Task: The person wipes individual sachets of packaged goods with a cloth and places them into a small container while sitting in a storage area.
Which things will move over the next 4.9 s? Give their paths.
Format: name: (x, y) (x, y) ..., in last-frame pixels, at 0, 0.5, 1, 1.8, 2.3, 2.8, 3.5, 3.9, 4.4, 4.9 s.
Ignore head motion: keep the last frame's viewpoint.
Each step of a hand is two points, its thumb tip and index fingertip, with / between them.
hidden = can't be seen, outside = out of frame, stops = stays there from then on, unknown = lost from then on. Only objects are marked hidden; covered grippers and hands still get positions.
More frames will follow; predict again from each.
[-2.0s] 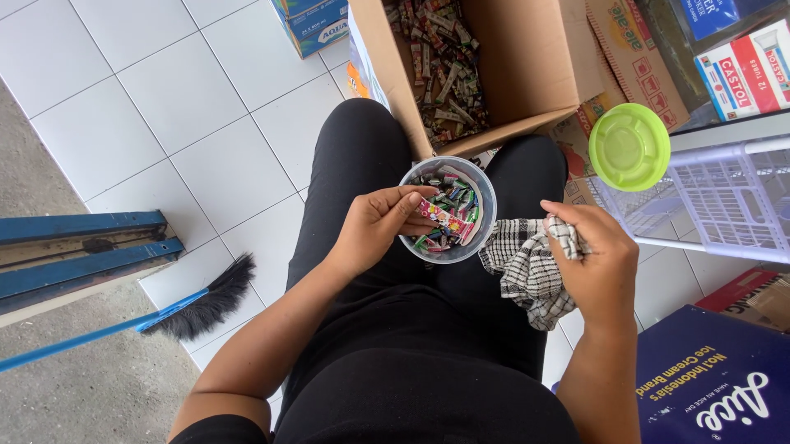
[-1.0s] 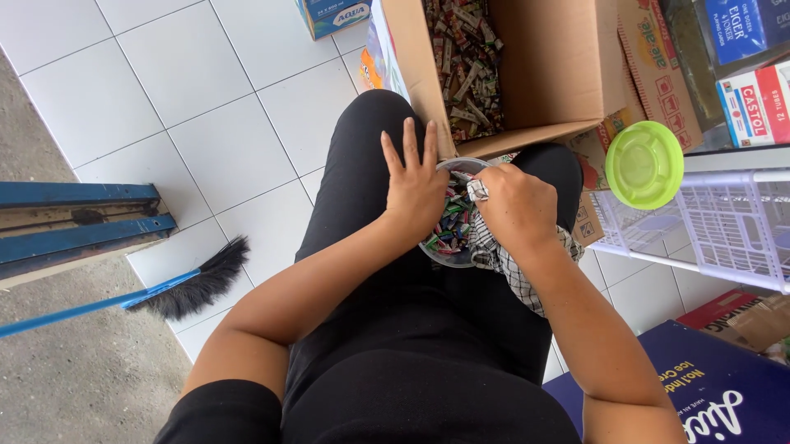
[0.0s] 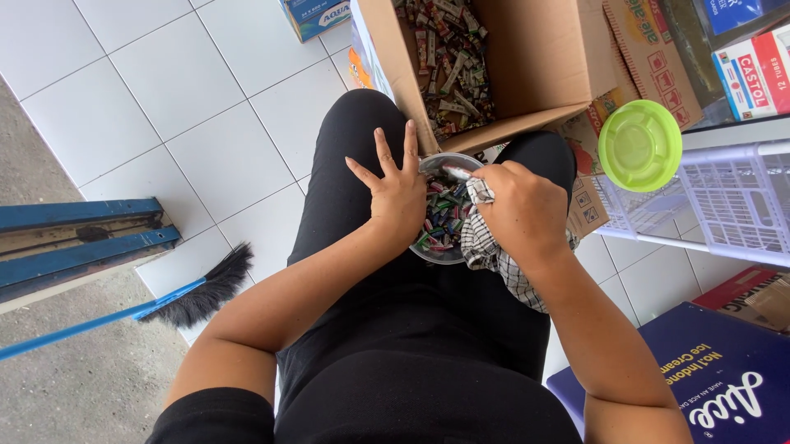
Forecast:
black and white checkered cloth: (504, 254) (512, 235) (514, 235) (522, 232) (529, 235) (528, 236) (526, 236) (528, 237) (526, 233) (499, 244)
left hand: (413, 191)/(405, 180) (415, 194)/(408, 181) (416, 191)/(410, 177) (415, 191)/(422, 164) (423, 184)/(419, 172) (424, 178)/(416, 171) (425, 174)/(422, 175) (429, 178)/(424, 176) (417, 159)/(424, 138) (420, 173)/(439, 155)
right hand: (481, 200)/(476, 180) (447, 171)/(445, 171) (454, 170)/(452, 172) (451, 180)/(444, 177) (460, 191)/(452, 181) (454, 191)/(451, 195) (453, 192)/(451, 200) (452, 187)/(454, 195) (465, 193)/(464, 198) (469, 188)/(458, 167)

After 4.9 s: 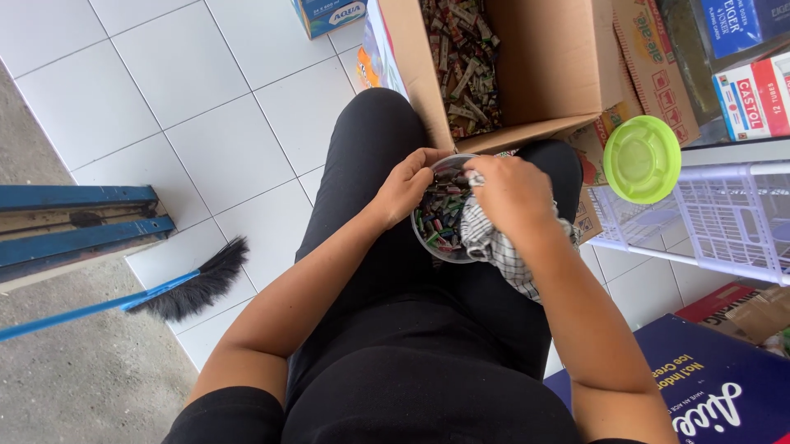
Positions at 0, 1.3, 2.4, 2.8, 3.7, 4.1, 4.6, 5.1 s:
clear plastic tub of sachets: (454, 210) (466, 194) (462, 191) (462, 195) (456, 185) (462, 180) (461, 184) (520, 190)
black and white checkered cloth: (504, 245) (632, 289) (555, 283) (552, 285) (567, 299) (556, 302) (539, 286) (545, 285)
open cardboard box of sachets: (495, 65) (495, 65) (495, 65) (495, 65) (495, 65) (495, 65) (495, 65) (477, 59)
left hand: (427, 173)/(446, 157) (420, 194)/(442, 148) (415, 193)/(438, 145) (414, 196)/(439, 150) (415, 187)/(428, 139) (418, 184)/(433, 136) (431, 174)/(433, 137) (409, 99)/(379, 48)
right hand: (476, 190)/(465, 168) (658, 240)/(658, 228) (457, 230)/(452, 229) (453, 207)/(451, 199) (465, 201)/(466, 191) (439, 208)/(454, 227) (503, 187)/(494, 184) (569, 209)/(562, 212)

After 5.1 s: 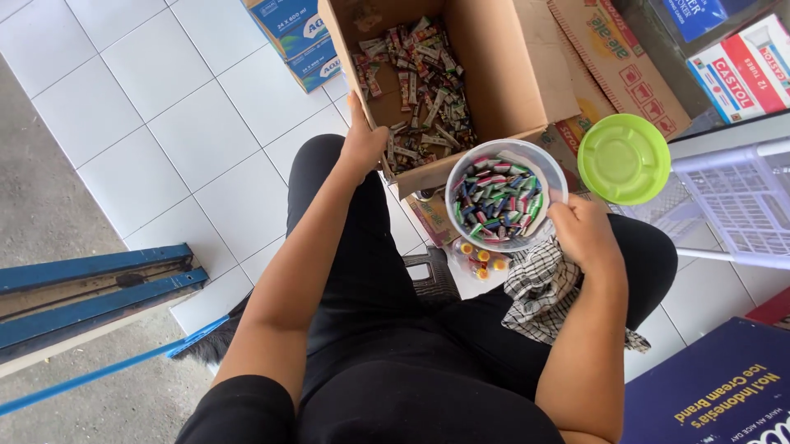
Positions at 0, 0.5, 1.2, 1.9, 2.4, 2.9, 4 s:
clear plastic tub of sachets: (504, 196) (478, 235) (446, 234) (428, 231) (425, 239) (502, 235) (521, 249)
black and white checkered cloth: (546, 289) (511, 310) (482, 297) (476, 281) (474, 287) (531, 316) (553, 336)
open cardboard box of sachets: (438, 81) (446, 93) (432, 93) (431, 82) (433, 82) (454, 78) (427, 30)
left hand: (382, 130)/(348, 92) (390, 175)/(359, 120) (388, 173)/(372, 115) (388, 170)/(391, 126) (403, 171)/(410, 151) (425, 93)/(427, 91) (356, 35)/outside
right hand: (555, 207)/(552, 211) (524, 251)/(517, 245) (487, 246)/(489, 219) (472, 228)/(475, 227) (467, 233)/(469, 226) (564, 247)/(553, 232) (574, 262)/(574, 248)

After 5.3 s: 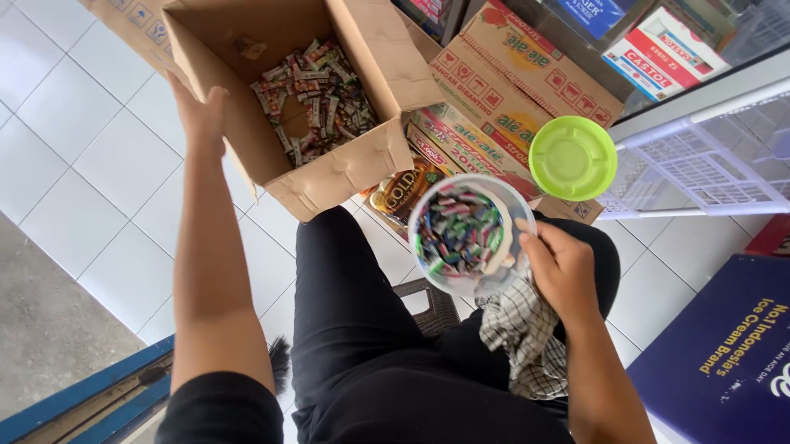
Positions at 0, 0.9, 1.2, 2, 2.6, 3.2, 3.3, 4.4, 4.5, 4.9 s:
clear plastic tub of sachets: (469, 233) (496, 216) (512, 208) (505, 214) (461, 269) (390, 244) (391, 240) (384, 258) (387, 253) (404, 236)
black and white checkered cloth: (525, 334) (528, 321) (536, 317) (536, 320) (559, 355) (502, 293) (498, 294) (460, 275) (463, 276) (482, 262)
open cardboard box of sachets: (302, 89) (317, 129) (316, 139) (322, 150) (323, 125) stops
pack of orange-capped bottles: hidden (477, 246) (477, 246) (477, 246) (477, 246) (477, 246) (477, 246) (495, 249) (496, 247) (510, 228)
left hand: (220, 93)/(167, 70) (331, 211)/(308, 177) (326, 180)/(324, 159) (306, 212)/(308, 199) (413, 275)/(407, 227) (356, 253)/(358, 226) (356, 251)/(357, 225) (349, 264)/(348, 233) (352, 260)/(354, 231) (366, 245)/(372, 222)
right hand: (524, 238)/(523, 222) (549, 232)/(541, 224) (566, 230)/(559, 219) (561, 233)/(554, 221) (512, 253)/(506, 248) (483, 253)/(484, 252) (480, 252)/(481, 250) (484, 253)/(469, 254) (489, 253)/(475, 256) (508, 240)/(495, 242)

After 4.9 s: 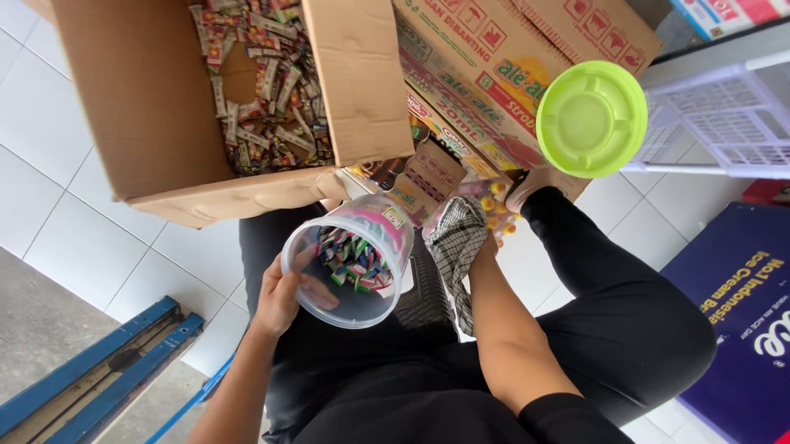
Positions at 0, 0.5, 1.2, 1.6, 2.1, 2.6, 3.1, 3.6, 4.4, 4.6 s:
clear plastic tub of sachets: (349, 260) (340, 300) (190, 367) (205, 354) (168, 335) (365, 305) (400, 237) (403, 225) (411, 216) (411, 213)
black and white checkered cloth: (457, 247) (444, 269) (387, 241) (360, 239) (389, 257) (467, 322) (456, 268) (455, 260) (463, 257) (462, 255)
open cardboard box of sachets: (235, 89) (235, 89) (235, 89) (235, 89) (235, 89) (235, 89) (235, 89) (224, 104) (207, 83) (202, 63)
pack of orange-capped bottles: (490, 207) (472, 227) (395, 222) (378, 221) (357, 237) outside stops
left hand: (300, 277)/(310, 242) (284, 307)/(297, 274) (130, 421)/(130, 354) (152, 403)/(149, 342) (131, 396)/(114, 341) (310, 317)/(316, 278) (366, 252)/(364, 229) (278, 233)/(283, 217) (154, 203)/(157, 169) (210, 205)/(212, 164)
right hand: (487, 224)/(473, 223) (470, 242)/(459, 228) (421, 209)/(405, 205) (375, 203)/(362, 199) (384, 218)/(384, 218) (428, 259)/(441, 249) (438, 221)/(448, 210) (440, 210)/(446, 203) (449, 207)/(450, 201) (449, 206)/(447, 199)

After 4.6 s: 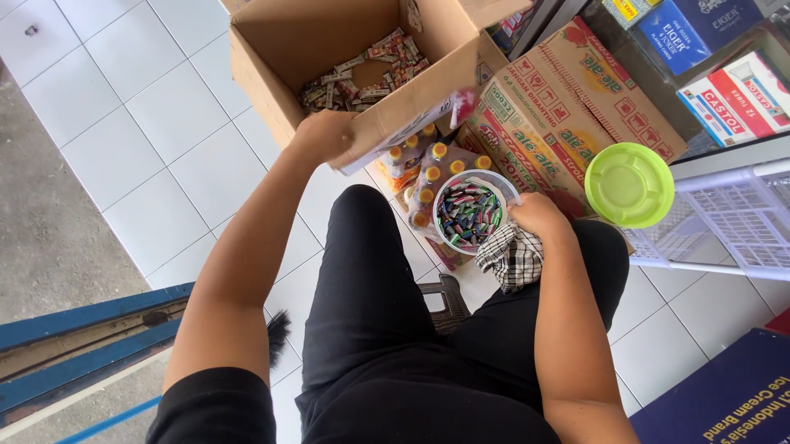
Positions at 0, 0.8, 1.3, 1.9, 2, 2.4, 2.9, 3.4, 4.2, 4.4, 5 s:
black and white checkered cloth: (510, 257) (508, 255) (504, 248) (513, 256) (512, 258) (508, 254) (508, 249) (501, 250) (515, 260) (516, 262) (531, 250)
open cardboard box of sachets: (360, 64) (383, 72) (386, 72) (387, 79) (386, 87) (413, 86) (407, 91) (407, 96) (411, 89) (403, 98) (388, 100)
left hand: (349, 142)/(361, 115) (381, 183)/(387, 155) (398, 181)/(389, 162) (408, 192)/(399, 159) (400, 204)/(399, 167) (405, 199)/(419, 158) (413, 189)/(419, 152) (404, 213)/(411, 179) (414, 218)/(421, 179) (415, 207)/(413, 174) (388, 128)/(379, 123)
right hand: (509, 209)/(507, 207) (507, 208)/(508, 206) (499, 202)/(502, 202) (503, 204)/(512, 205) (502, 205)/(512, 204) (506, 201)/(515, 199) (510, 203)/(516, 201) (512, 207)/(514, 205) (501, 212)/(511, 210) (502, 211)/(524, 207) (546, 188)/(532, 188)

